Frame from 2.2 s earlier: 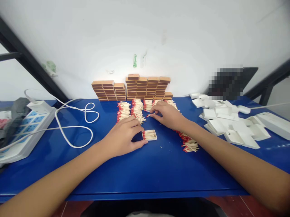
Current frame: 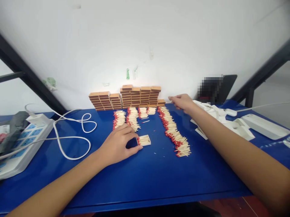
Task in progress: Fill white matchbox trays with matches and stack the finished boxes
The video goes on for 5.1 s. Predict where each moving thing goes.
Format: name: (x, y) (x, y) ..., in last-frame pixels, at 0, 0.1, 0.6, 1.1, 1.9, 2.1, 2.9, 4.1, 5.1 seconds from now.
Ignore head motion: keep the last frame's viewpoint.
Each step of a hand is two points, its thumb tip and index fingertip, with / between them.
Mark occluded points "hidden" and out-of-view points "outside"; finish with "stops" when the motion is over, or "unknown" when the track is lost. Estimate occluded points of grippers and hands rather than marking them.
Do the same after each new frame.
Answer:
white tray filled with matches: (144, 140) (144, 140) (144, 139) (133, 123) (133, 122) (134, 123) hidden hidden hidden
orange matchbox sleeve: (161, 101) (161, 101) (161, 100) (145, 116) (143, 116) (144, 117) (136, 128) (111, 93) (114, 92)
left hand: (142, 146)/(140, 139) (142, 145)/(140, 138) (142, 144)/(139, 138) (133, 127)/(127, 125) (132, 127)/(129, 121) (133, 128)/(129, 122) (141, 140)/(134, 124) (110, 95)/(109, 92) (121, 99)/(118, 104)
right hand: (168, 98)/(172, 102) (162, 101)/(168, 104) (161, 101)/(166, 103) (148, 114)/(155, 119) (144, 115)/(150, 118) (144, 115)/(150, 119) (138, 125)/(129, 118) (147, 114)/(149, 121) (164, 102)/(166, 108)

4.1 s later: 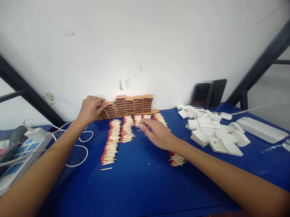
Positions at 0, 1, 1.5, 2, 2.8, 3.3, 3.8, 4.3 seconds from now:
tall stack of orange matchboxes: (134, 105) (134, 105) (134, 105) (135, 106) (139, 105) stops
left hand: (106, 106)/(105, 103) (115, 110)/(113, 114) (120, 121)/(119, 123) (122, 121)/(119, 122) (126, 119)/(124, 120) (126, 119)/(123, 119) stops
right hand: (139, 124)/(142, 131) (158, 110)/(160, 116) (162, 109)/(163, 113) (164, 110)/(164, 114) (167, 112)/(163, 114) (168, 114)/(165, 116) (168, 114)/(163, 116) (165, 115)/(159, 113)

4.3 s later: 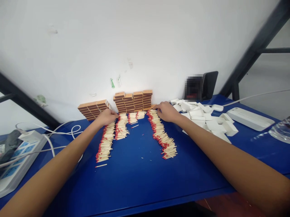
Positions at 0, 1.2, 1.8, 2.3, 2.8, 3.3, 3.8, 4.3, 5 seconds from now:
right hand: (159, 111)/(153, 109) (160, 110)/(154, 110) (159, 110)/(155, 112) (159, 109)/(154, 112) (159, 110)/(152, 111) (158, 109)/(152, 112) (160, 109)/(155, 109) (160, 111)/(156, 112) (153, 110)/(156, 115)

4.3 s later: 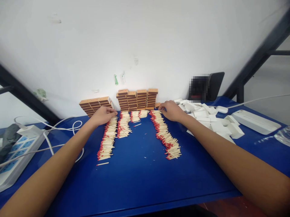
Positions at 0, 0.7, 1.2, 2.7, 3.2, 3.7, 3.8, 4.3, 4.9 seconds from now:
left hand: (120, 115)/(117, 115) (119, 115)/(117, 115) (119, 115)/(117, 115) (119, 115)/(117, 116) (119, 115)/(117, 116) (122, 115)/(121, 116) (122, 115)/(121, 116) (124, 114)/(122, 115) (124, 108)/(122, 113)
right hand: (163, 110)/(159, 111) (156, 109)/(158, 114) (157, 110)/(158, 114) (156, 111)/(156, 115) (154, 110)/(153, 114) (154, 110)/(153, 114) (154, 110)/(153, 114) (153, 109)/(155, 114) (160, 104)/(160, 108)

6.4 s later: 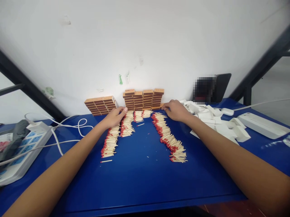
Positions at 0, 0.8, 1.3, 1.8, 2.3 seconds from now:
left hand: (130, 108)/(127, 114) (121, 120)/(122, 123) (125, 136)/(125, 139) (124, 134)/(125, 135) (136, 157)/(129, 144)
right hand: (166, 108)/(162, 110) (186, 91)/(187, 94) (183, 110)/(184, 112) (170, 106)/(172, 109) (150, 118)/(150, 121)

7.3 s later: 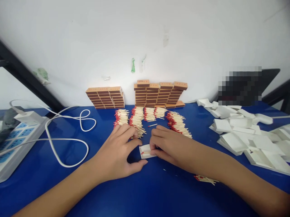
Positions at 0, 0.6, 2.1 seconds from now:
red-tipped match: hidden (152, 126) (154, 134)
left hand: (146, 158)/(141, 148) (146, 152)/(143, 144) (145, 152)/(142, 144)
right hand: (152, 151)/(155, 156) (155, 124)/(156, 125) (157, 132)/(159, 134)

